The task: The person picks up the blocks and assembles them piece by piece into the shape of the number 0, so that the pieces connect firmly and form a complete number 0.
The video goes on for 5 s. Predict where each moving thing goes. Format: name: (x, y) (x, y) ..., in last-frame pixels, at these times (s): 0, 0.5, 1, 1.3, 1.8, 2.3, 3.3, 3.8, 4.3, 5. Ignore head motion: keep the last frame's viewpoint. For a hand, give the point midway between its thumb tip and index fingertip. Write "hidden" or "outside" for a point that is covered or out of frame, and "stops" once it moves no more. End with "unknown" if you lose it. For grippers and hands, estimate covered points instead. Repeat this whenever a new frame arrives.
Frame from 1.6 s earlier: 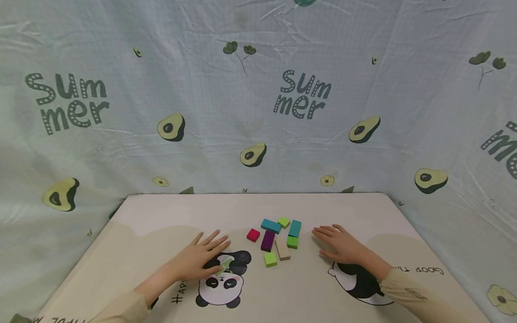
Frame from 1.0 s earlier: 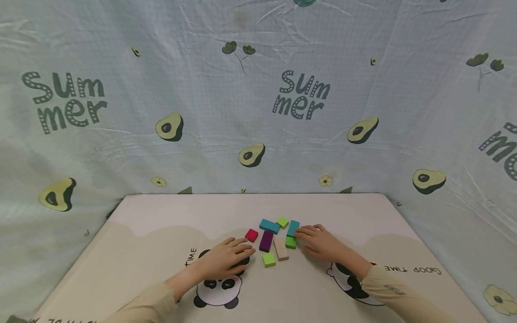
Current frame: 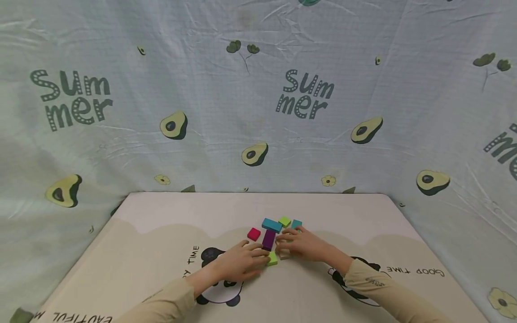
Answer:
natural wood rectangular block: (283, 252) (284, 252) (284, 254) (286, 254) (291, 259) (296, 268) (292, 284) stops
right hand: (279, 250) (279, 249) (280, 248) (283, 249) (287, 258) (294, 268) (290, 284) (287, 285) (290, 283) (295, 288)

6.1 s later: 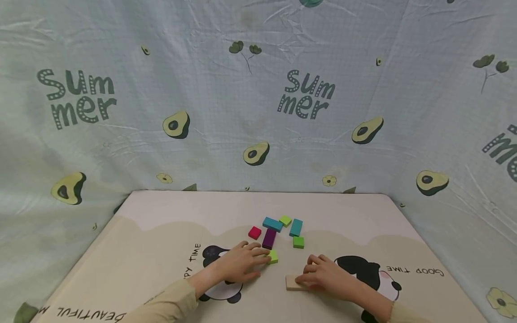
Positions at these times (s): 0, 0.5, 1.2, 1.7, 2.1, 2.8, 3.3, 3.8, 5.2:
lime green square block: (273, 257) (272, 259) (273, 259) (271, 262) (272, 271) (278, 277) stops
left hand: (264, 266) (267, 263) (270, 261) (268, 263) (270, 272) (276, 279) (277, 279) (274, 280) (272, 285)

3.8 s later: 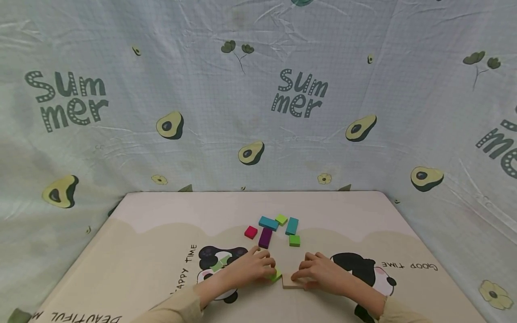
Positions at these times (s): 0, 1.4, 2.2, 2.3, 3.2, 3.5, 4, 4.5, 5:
right hand: (294, 285) (294, 285) (296, 286) (296, 286) (296, 276) (300, 254) (293, 243) (291, 243) (289, 244)

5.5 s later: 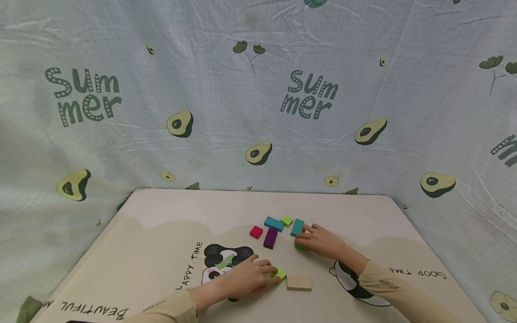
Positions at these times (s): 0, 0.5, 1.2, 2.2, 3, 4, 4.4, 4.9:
bright green square block: (301, 246) (309, 255) (320, 274) (321, 277) stops
right hand: (296, 246) (304, 254) (311, 279) stops

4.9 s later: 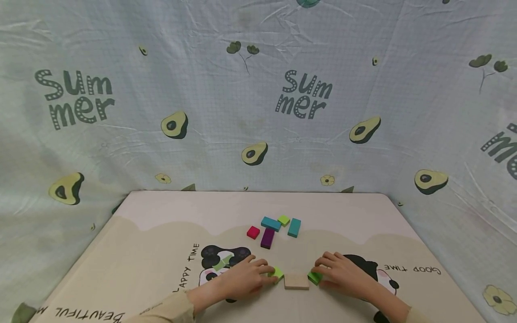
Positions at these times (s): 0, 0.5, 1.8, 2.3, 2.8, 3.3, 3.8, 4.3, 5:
purple rectangular block: (267, 238) (267, 238) (267, 238) (267, 238) (267, 238) (268, 239) (268, 239) (268, 246) (270, 253)

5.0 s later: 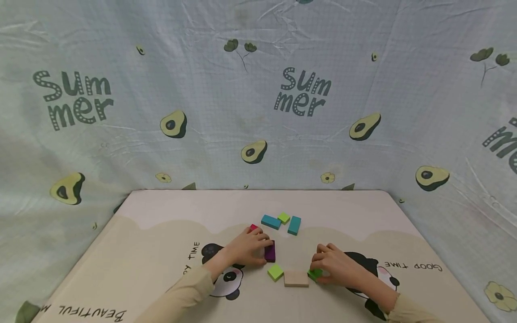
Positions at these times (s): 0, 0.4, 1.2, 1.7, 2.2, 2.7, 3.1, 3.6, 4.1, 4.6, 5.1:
left hand: (267, 252) (267, 255) (268, 255) (267, 263) stops
right hand: (310, 279) (310, 278) (310, 278) (310, 278) (310, 278) (310, 277) (310, 258) (303, 234) (293, 226) stops

